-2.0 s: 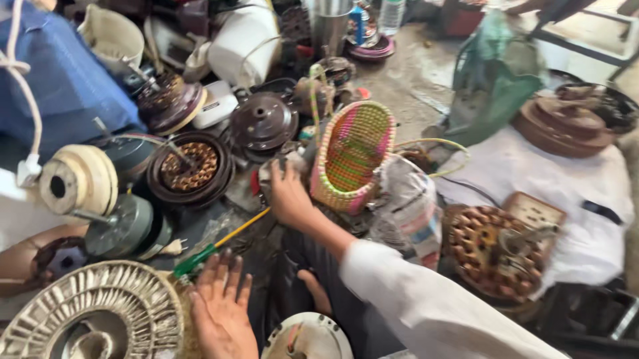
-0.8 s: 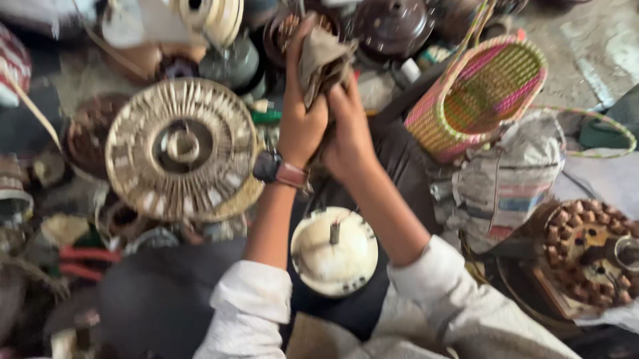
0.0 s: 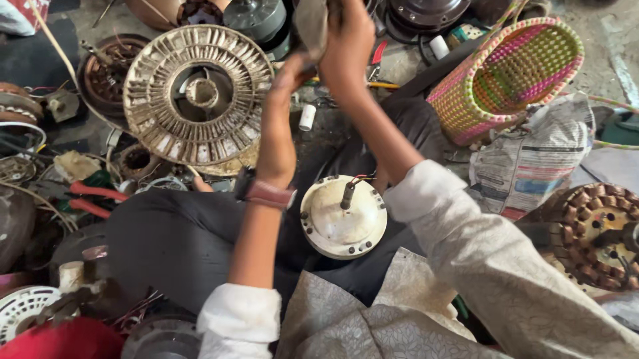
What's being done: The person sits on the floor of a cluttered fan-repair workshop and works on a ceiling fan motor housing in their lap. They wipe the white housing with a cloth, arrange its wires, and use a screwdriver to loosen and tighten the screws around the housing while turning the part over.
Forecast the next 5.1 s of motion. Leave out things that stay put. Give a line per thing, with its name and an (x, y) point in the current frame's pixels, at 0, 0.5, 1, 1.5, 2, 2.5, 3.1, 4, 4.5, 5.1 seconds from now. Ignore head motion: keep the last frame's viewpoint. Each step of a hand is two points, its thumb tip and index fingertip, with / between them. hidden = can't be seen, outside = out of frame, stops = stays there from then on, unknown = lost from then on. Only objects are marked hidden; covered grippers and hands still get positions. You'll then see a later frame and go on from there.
white fan motor housing: (343, 216) (343, 216) (343, 216) (343, 216) (343, 216) (343, 216) (348, 210) (300, 199) (262, 216) (256, 224)
dirty beige cloth: (313, 25) (365, 178) (401, 225) (383, 191) (393, 238) (388, 249) (409, 209) (364, 221) (305, 230) (266, 236)
left hand: (288, 82)/(309, 53) (216, 149)/(238, 136) (216, 155)/(236, 145) (228, 155)/(248, 149) (229, 152)/(248, 146) (232, 152)/(249, 144) (339, 203)/(318, 158) (298, 190)/(315, 176) (269, 225)/(282, 207) (268, 234)/(281, 216)
right hand: (333, 1)/outside (320, 210)/(317, 196) (401, 249)/(384, 235) (370, 202)/(340, 196) (346, 253)/(327, 225) (323, 264)/(310, 241) (392, 201)/(369, 174) (370, 238)/(364, 207) (308, 285)/(279, 254) (286, 309)/(248, 291)

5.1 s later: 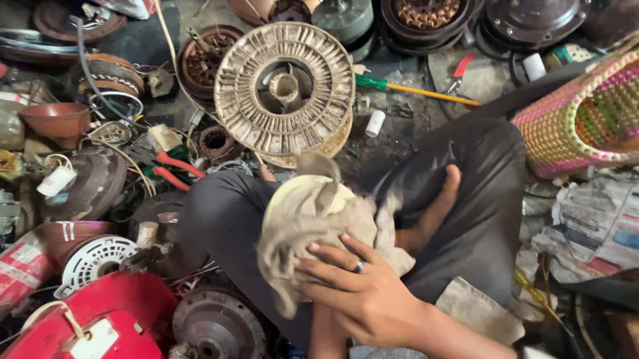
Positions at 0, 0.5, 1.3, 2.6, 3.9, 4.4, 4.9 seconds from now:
white fan motor housing: (308, 219) (320, 228) (312, 225) (348, 202) (446, 251) (454, 253) (481, 245)
dirty beige cloth: (324, 234) (367, 213) (353, 189) (380, 209) (450, 137) stops
left hand: (319, 231)/(332, 216) (322, 216)/(336, 203) (321, 220)/(335, 207) (350, 192)/(359, 180) (440, 236)/(417, 205) (458, 241)/(429, 214) (467, 239)/(439, 220)
right hand: (333, 311)/(301, 284) (360, 241)/(357, 206) (343, 206)/(341, 181) (393, 273)/(367, 254) (417, 241)/(400, 223) (423, 252)/(405, 233) (450, 245)/(421, 214)

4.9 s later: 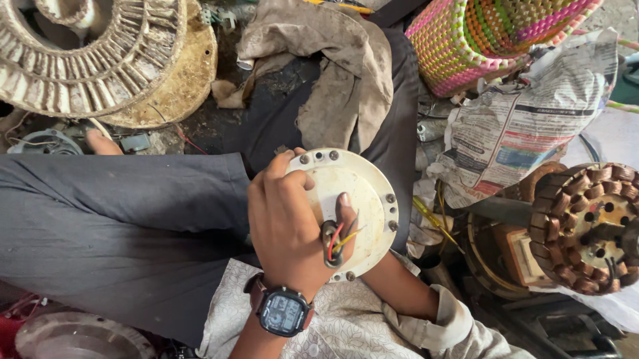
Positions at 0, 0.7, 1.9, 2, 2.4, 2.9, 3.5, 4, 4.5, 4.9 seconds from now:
white fan motor housing: (339, 214) (330, 217) (331, 212) (331, 212) (329, 213) (325, 213) (334, 216) (277, 202) (311, 182) (306, 186)
dirty beige cloth: (332, 58) (332, 58) (332, 58) (332, 58) (332, 58) (332, 58) (332, 58) (332, 58) (345, 12) outside
left hand: (346, 194)/(308, 178) (332, 202)/(302, 179) (343, 200)/(325, 158) (343, 202)/(325, 159) (344, 200)/(324, 161) (331, 202)/(307, 165) (335, 204)/(308, 177) (273, 179)/(251, 166) (314, 170)/(288, 144) (316, 167)/(287, 141)
right hand: (340, 196)/(310, 163) (340, 196)/(328, 172) (337, 190)/(319, 162) (337, 190)/(318, 163) (341, 180)/(324, 161) (328, 188)/(311, 173) (323, 187)/(305, 179) (327, 155)/(310, 157) outside outside

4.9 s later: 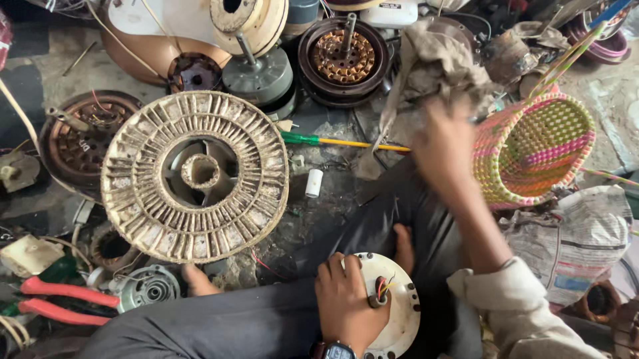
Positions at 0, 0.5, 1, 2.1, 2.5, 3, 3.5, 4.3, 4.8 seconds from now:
dirty beige cloth: (439, 68) (406, 155) stops
small metal screw: hidden hidden hidden (388, 189) (422, 296) (425, 303) (427, 304) (411, 294) (412, 293)
left hand: (383, 286)/(355, 262) (385, 282)/(356, 264) (390, 288)/(358, 260) (293, 250)/(296, 248) (359, 263)/(349, 257) (358, 271)/(352, 260) (357, 271)/(351, 260) (358, 262)/(351, 257) (357, 261)/(352, 257)
right hand: (422, 134)/(428, 106) (357, 169)/(357, 161) (345, 171)/(349, 157) (395, 197)/(397, 189) (438, 297)/(434, 284) (439, 311)/(438, 300) (441, 313)/(440, 302) (415, 298)/(425, 292) (415, 299)/(423, 289)

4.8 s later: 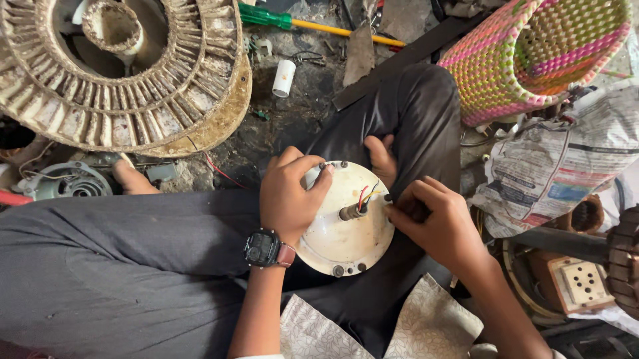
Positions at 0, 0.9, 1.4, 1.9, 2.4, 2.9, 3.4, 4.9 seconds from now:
left hand: (331, 169)/(324, 165) (309, 168)/(312, 168) (309, 168)/(312, 166) (310, 166)/(312, 165) (311, 166)/(313, 165) (312, 166)/(314, 165) (312, 162)/(313, 161) (330, 156)/(332, 149)
right hand: (391, 213)/(402, 203) (389, 207)/(400, 198) (392, 207)/(396, 197) (390, 202)/(404, 197) (390, 207)/(396, 195) (400, 202)/(405, 192) (402, 204)/(402, 192) (490, 241)/(532, 219)

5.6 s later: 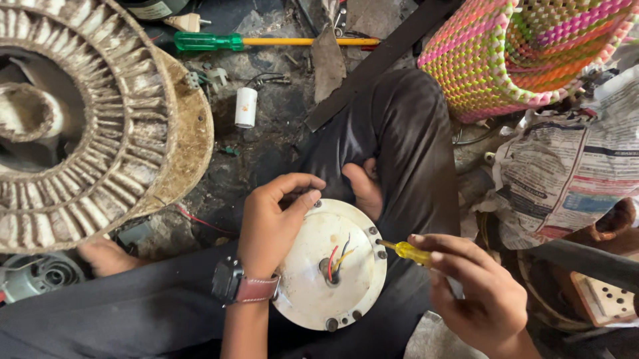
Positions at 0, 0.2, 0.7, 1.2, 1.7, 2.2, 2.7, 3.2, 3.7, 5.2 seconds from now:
white fan motor housing: (326, 264) (326, 264) (327, 265) (323, 263) (323, 263) (323, 263) (323, 263) (319, 275) (307, 265) (322, 294)
small yellow-handled screwdriver: (411, 252) (399, 250) (392, 231) (433, 306) (435, 312) (436, 318) (438, 324) stops
small metal screw: (379, 242) (379, 242) (379, 242) (379, 242) (396, 249) (410, 254) (421, 259) (426, 256) (419, 245) (424, 232)
left hand: (318, 195)/(320, 185) (319, 189)/(320, 179) (321, 187)/(325, 183) (302, 177)/(302, 166) (446, 311)/(471, 287) (374, 300)/(379, 282) (251, 241)/(250, 219) (381, 252)/(373, 235) (375, 242)/(377, 223) (429, 257)/(433, 244)
right hand: (434, 269)/(439, 250) (418, 267)/(410, 257) (408, 238)/(398, 218) (448, 293)/(435, 261) (469, 335)/(446, 320) (437, 345)/(428, 337) (430, 272)/(438, 261) (430, 272)/(436, 229) (425, 260)/(429, 245) (441, 251)/(439, 234)

